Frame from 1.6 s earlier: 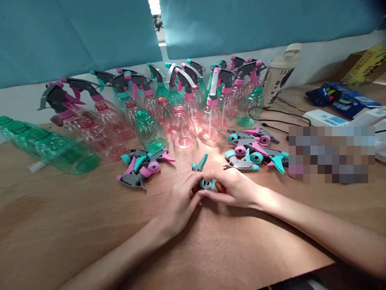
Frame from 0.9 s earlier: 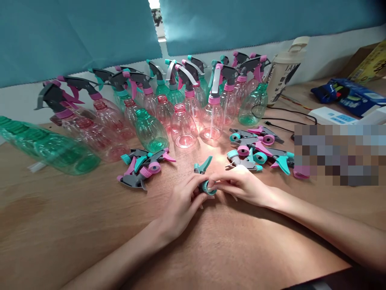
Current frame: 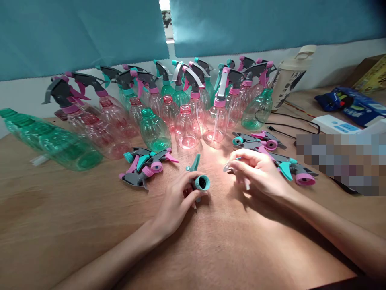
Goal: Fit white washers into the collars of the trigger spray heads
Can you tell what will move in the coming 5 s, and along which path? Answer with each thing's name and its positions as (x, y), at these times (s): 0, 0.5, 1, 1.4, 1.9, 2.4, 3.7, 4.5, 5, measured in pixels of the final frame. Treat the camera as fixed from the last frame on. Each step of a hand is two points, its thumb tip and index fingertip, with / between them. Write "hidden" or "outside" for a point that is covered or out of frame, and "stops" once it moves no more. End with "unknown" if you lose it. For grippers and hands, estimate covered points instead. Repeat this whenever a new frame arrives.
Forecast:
gray and teal spray head: (197, 177) (197, 178) (198, 177) (205, 182) stops
white washer: (227, 168) (215, 183) (219, 179) (212, 191) (216, 191) stops
left hand: (204, 190)/(205, 181) (204, 191)/(206, 180) (206, 190)/(208, 179) (212, 197)/(217, 184) (214, 201)/(219, 186) (214, 201)/(218, 185) stops
right hand: (229, 164)/(229, 168) (213, 195)/(220, 186) (219, 178)/(213, 179) (216, 192)/(208, 195) (221, 182)/(211, 172) (225, 195)/(221, 191) (226, 195)/(217, 186) (221, 192)/(213, 188) (220, 194)/(212, 187)

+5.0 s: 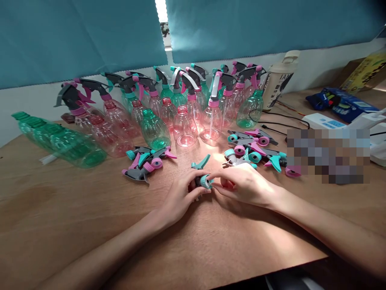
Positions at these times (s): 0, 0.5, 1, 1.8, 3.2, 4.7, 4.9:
gray and teal spray head: (201, 176) (200, 175) (201, 175) (201, 176) (260, 171) stops
left hand: (207, 189)/(212, 178) (207, 188)/(211, 177) (209, 189)/(211, 178) (209, 190)/(212, 178) (236, 178)/(241, 175) (154, 176)/(146, 167) (152, 175)/(145, 172)
right hand: (213, 185)/(206, 179) (211, 184)/(205, 178) (212, 184)/(209, 178) (212, 186)/(206, 182) (294, 164)/(291, 166) (235, 177)/(227, 158) (232, 170)/(226, 154)

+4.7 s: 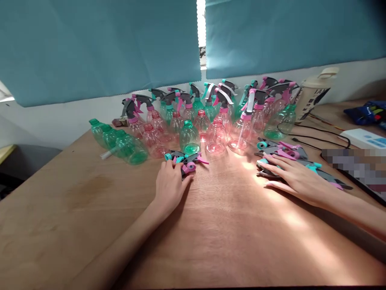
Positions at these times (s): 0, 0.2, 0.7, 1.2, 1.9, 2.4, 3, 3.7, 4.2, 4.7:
gray and pink spray head: (183, 171) (183, 170) (177, 188) (179, 211) (211, 183) (218, 188) (238, 197) (234, 183) (233, 181) (237, 182)
white washer: hidden hidden hidden (184, 209) (213, 182) (220, 188) (244, 202) (239, 185) (237, 182) (241, 184)
gray and pink spray head: (193, 160) (193, 160) (193, 160) (206, 166) (225, 169) (210, 170) (198, 173) stops
left hand: (191, 175)/(184, 166) (190, 173)/(183, 170) (186, 193)/(183, 187) (188, 215)/(187, 203) (220, 186)/(214, 180) (225, 192)/(220, 185) (238, 203)/(244, 196) (236, 189)/(237, 178) (233, 186)/(238, 177) (236, 188)/(241, 179)
right hand: (268, 184)/(258, 165) (265, 177)/(258, 161) (237, 181)/(233, 171) (200, 184)/(197, 168) (238, 175)/(226, 168) (225, 185)/(211, 169) (224, 181)/(210, 173) (243, 195)/(239, 184) (243, 195)/(234, 181) (239, 194)/(239, 186)

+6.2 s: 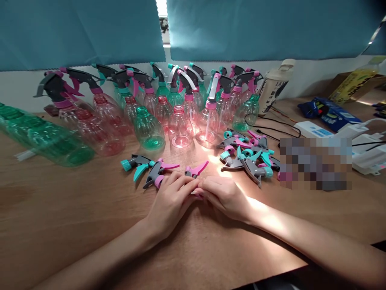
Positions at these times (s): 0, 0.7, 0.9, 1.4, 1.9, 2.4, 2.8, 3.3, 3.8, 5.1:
gray and pink spray head: (194, 179) (192, 182) (192, 181) (192, 181) (194, 181) (200, 186) stops
white washer: hidden (207, 184) (206, 179) (208, 175) (207, 185) (206, 192) (205, 191) stops
left hand: (200, 193)/(202, 186) (194, 191)/(198, 179) (193, 189)/(198, 179) (193, 188)/(197, 178) (195, 189)/(200, 179) (205, 199)/(208, 184) (203, 197)/(208, 182) stops
right hand: (198, 192)/(199, 199) (209, 177)/(214, 190) (204, 179)/(212, 184) (207, 173)/(203, 178) (205, 184)/(211, 189) (201, 186)/(210, 178) (211, 179)/(218, 169) (212, 193)/(208, 172) (213, 193)/(207, 172) (212, 191)/(209, 183)

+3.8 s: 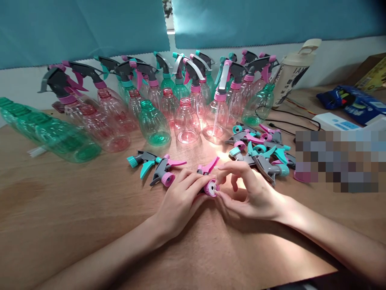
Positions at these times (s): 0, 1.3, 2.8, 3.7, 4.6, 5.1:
gray and pink spray head: (207, 183) (208, 184) (204, 183) (202, 184) (252, 159) (256, 158)
left hand: (211, 194)/(216, 179) (212, 193)/(214, 180) (208, 192)/(215, 179) (207, 191)/(212, 178) (247, 168)/(249, 160) (155, 181)/(161, 173)
right hand: (223, 192)/(218, 171) (222, 190)/(220, 182) (216, 189)/(214, 186) (216, 193)/(212, 191) (279, 130)/(279, 133) (225, 171)/(228, 175)

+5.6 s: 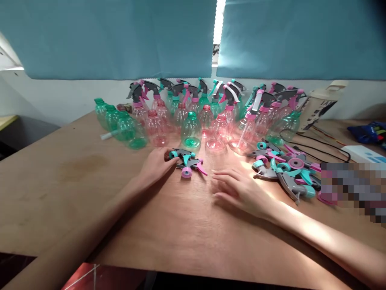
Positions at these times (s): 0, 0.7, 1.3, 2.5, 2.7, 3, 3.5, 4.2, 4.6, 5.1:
gray and pink spray head: (191, 165) (206, 159) (212, 153) stops
gray and teal spray head: (177, 155) (200, 179) (224, 183) (222, 187) (222, 186) (223, 186) (224, 183) (228, 179) stops
left hand: (178, 158)/(176, 153) (204, 187)/(205, 172) (233, 181)/(231, 171) (230, 186)/(228, 173) (230, 184)/(228, 173) (231, 184)/(229, 173) (230, 180)/(233, 166) (232, 176)/(240, 168) (231, 177)/(241, 171) (233, 178)/(241, 173)
right hand: (215, 196)/(210, 179) (219, 177)/(213, 165) (247, 180)/(242, 175) (231, 195)/(225, 177) (231, 196)/(225, 176) (231, 196)/(225, 177) (232, 197)/(228, 174) (231, 189)/(230, 174) (233, 190)/(233, 177) (234, 191)/(234, 178)

